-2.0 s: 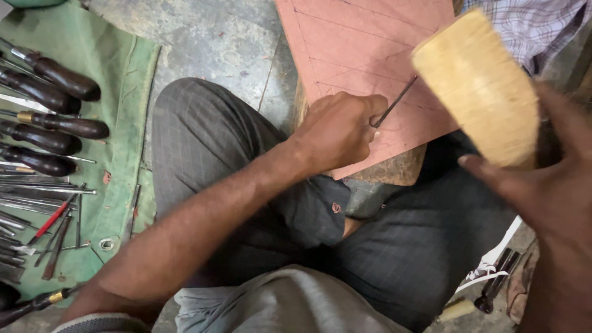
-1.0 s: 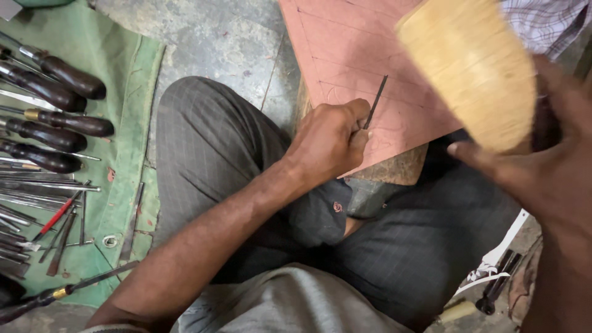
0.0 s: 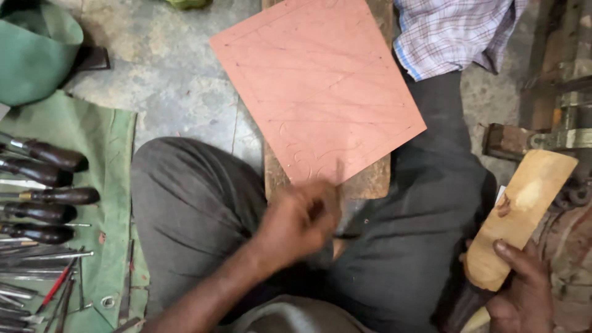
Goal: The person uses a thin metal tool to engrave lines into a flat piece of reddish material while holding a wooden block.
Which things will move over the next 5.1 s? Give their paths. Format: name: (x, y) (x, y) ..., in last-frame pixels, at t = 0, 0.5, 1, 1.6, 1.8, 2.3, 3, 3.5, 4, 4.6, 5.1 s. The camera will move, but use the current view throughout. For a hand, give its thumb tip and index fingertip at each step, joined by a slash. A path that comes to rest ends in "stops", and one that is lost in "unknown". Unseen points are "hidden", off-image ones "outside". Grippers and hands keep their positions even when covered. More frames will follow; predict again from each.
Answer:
thin metal chisel: (339, 190) (362, 104) (368, 106) (368, 107) (368, 108) (370, 110) (374, 114) (377, 119) (384, 118) (390, 122) (395, 127)
wooden block mallet: (516, 220) (510, 220) (500, 213) (444, 53) (437, 68) (457, 59) (457, 78) (456, 90) (487, 83) (475, 104) (518, 105)
left hand: (337, 217)/(333, 215) (365, 117)/(358, 111) (369, 121)/(362, 112) (368, 120)/(361, 114) (368, 122)/(362, 113) (370, 123)/(363, 121) (367, 127)/(365, 125) (377, 134)/(366, 130) (382, 136)/(367, 133) (385, 138)/(373, 137) (385, 143)/(377, 137)
right hand: (497, 249)/(509, 218) (488, 243)/(497, 219) (467, 235)/(493, 212) (449, 122)/(489, 32) (446, 128)/(476, 42) (447, 128)/(493, 43) (459, 141)/(499, 59) (458, 151)/(502, 73) (459, 150)/(510, 78) (463, 163)/(510, 99) (462, 166)/(518, 113)

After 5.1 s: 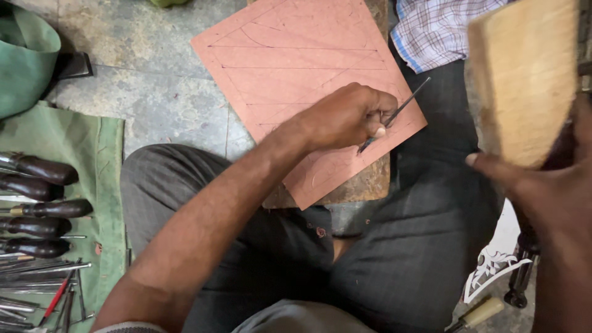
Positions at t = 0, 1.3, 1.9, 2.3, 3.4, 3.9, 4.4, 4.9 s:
thin metal chisel: (394, 115) (402, 129) (405, 134) (404, 137) (404, 147) (402, 153) (398, 157) (396, 161)
wooden block mallet: (525, 83) (512, 124) (521, 140) (508, 154) (513, 176) (492, 180) (472, 187) (465, 193)
left hand: (384, 132)/(375, 126) (373, 126)/(379, 134) (378, 130)/(382, 139) (374, 133)/(382, 143) (374, 145)/(389, 153) (375, 149)/(384, 153) (375, 156)/(384, 158) (369, 153)/(382, 164)
right hand: (467, 153)/(526, 92) (458, 181)/(524, 134) (446, 197)/(504, 159) (444, 203)/(519, 168) (436, 208)/(509, 188) (421, 222)/(491, 198) (413, 230)/(482, 207) (405, 230)/(468, 206)

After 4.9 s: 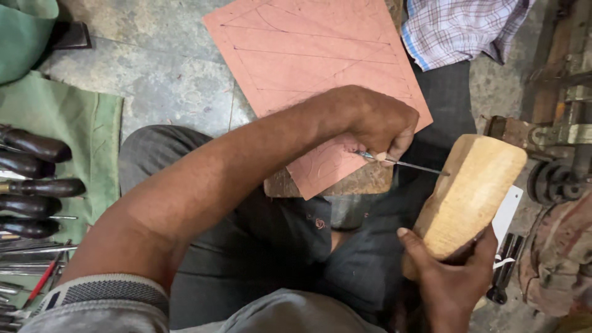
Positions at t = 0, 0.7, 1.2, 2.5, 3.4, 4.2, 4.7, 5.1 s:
thin metal chisel: (402, 163) (393, 145) (214, 51) (340, 220) (252, 130) (293, 85) (302, 85) (310, 84)
wooden block mallet: (468, 199) (465, 210) (536, 239) (519, 242) (510, 246) (537, 224) (433, 124) outside
left hand: (376, 153)/(388, 165) (378, 139)/(369, 137) (223, 60)/(231, 72) (331, 238)/(321, 235) (278, 151)/(271, 145) (302, 95)/(292, 88) (312, 97)/(300, 93) (315, 98)/(307, 89)
right hand: (406, 232)/(469, 213) (423, 239)/(459, 218) (573, 261)/(517, 224) (530, 233)/(519, 212) (523, 231)/(501, 213) (539, 227)/(519, 203) (423, 182)/(474, 114) (393, 76)/outside

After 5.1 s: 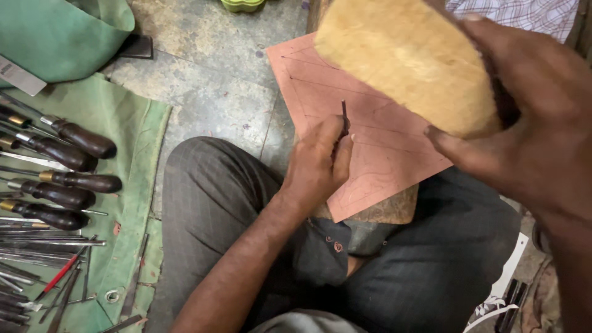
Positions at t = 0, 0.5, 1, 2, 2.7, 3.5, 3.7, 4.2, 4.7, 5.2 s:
thin metal chisel: (346, 125) (341, 120) (343, 125) (349, 123) (354, 129) (362, 126) (364, 125) (368, 127) (370, 130) (326, 81)
wooden block mallet: (412, 65) (386, 63) (382, 72) (417, 56) (411, 79) (447, 70) (449, 69) (444, 82) (445, 88) (473, 97)
left hand: (349, 137)/(343, 129) (347, 134)/(341, 127) (346, 134)/(341, 127) (353, 138)/(346, 131) (354, 138)/(352, 131) (362, 140)/(358, 133) (364, 140)/(360, 132) (366, 140)/(363, 136) (366, 140)/(368, 134) (337, 99)/(336, 92)
right hand: (431, 130)/(469, 30) (442, 122)/(441, 29) (445, 117)/(430, 25) (440, 115)/(444, 27) (441, 127)/(445, 43) (454, 132)/(478, 38) (455, 130)/(471, 44) (459, 140)/(474, 54) (458, 149)/(477, 63) (461, 171)/(510, 92)

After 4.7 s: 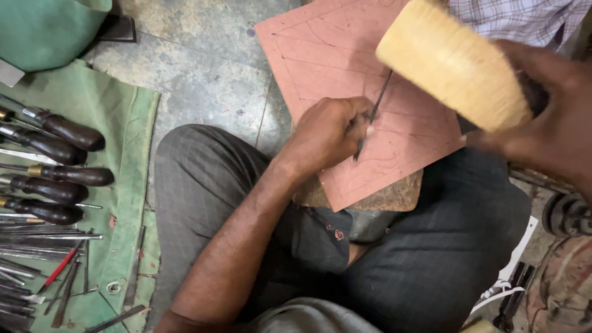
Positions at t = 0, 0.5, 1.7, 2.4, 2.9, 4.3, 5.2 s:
thin metal chisel: (374, 113) (327, 60) (370, 93) (377, 94) (382, 99) (369, 100) (350, 102)
wooden block mallet: (455, 67) (485, 76) (490, 59) (500, 48) (521, 52) (484, 45) (429, 49)
left hand: (369, 124)/(371, 118) (339, 79)/(338, 71) (362, 113)/(363, 97) (369, 113)/(373, 100) (374, 119)/(369, 110) (364, 118)/(359, 111) (349, 119)/(345, 110)
right hand: (467, 133)/(492, 38) (469, 156)/(526, 70) (469, 143)/(523, 51) (465, 127)/(532, 29) (473, 132)/(526, 51) (457, 124)/(509, 26) (446, 114)/(471, 11)

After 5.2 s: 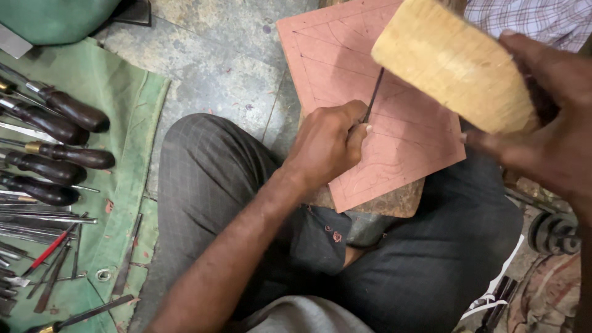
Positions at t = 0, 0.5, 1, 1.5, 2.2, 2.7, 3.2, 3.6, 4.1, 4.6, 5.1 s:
thin metal chisel: (368, 111) (320, 77) (430, 148) (439, 168) (437, 173) (439, 172) (438, 165) (435, 160) (429, 157) (426, 152) (424, 146)
wooden block mallet: (455, 67) (501, 83) (525, 244) (493, 244) (538, 208) (529, 211) (549, 212) (534, 198) (522, 191) (541, 180) (553, 167)
left hand: (366, 127)/(363, 119) (336, 95)/(333, 96) (417, 157)/(430, 152) (412, 171)/(428, 171) (414, 176)/(419, 175) (410, 167)/(406, 165) (403, 158)/(396, 158) (405, 155)/(406, 159) (398, 149)/(396, 157) (395, 150)/(395, 155) (394, 146)/(400, 154)
right hand: (464, 132)/(502, 34) (475, 163)/(541, 75) (497, 268)/(511, 241) (452, 278)/(482, 246) (462, 246)/(547, 224) (462, 245)/(538, 224) (472, 243)/(541, 221) (467, 238)/(530, 210) (470, 235)/(536, 205) (473, 221)/(538, 188) (474, 208)/(533, 176)

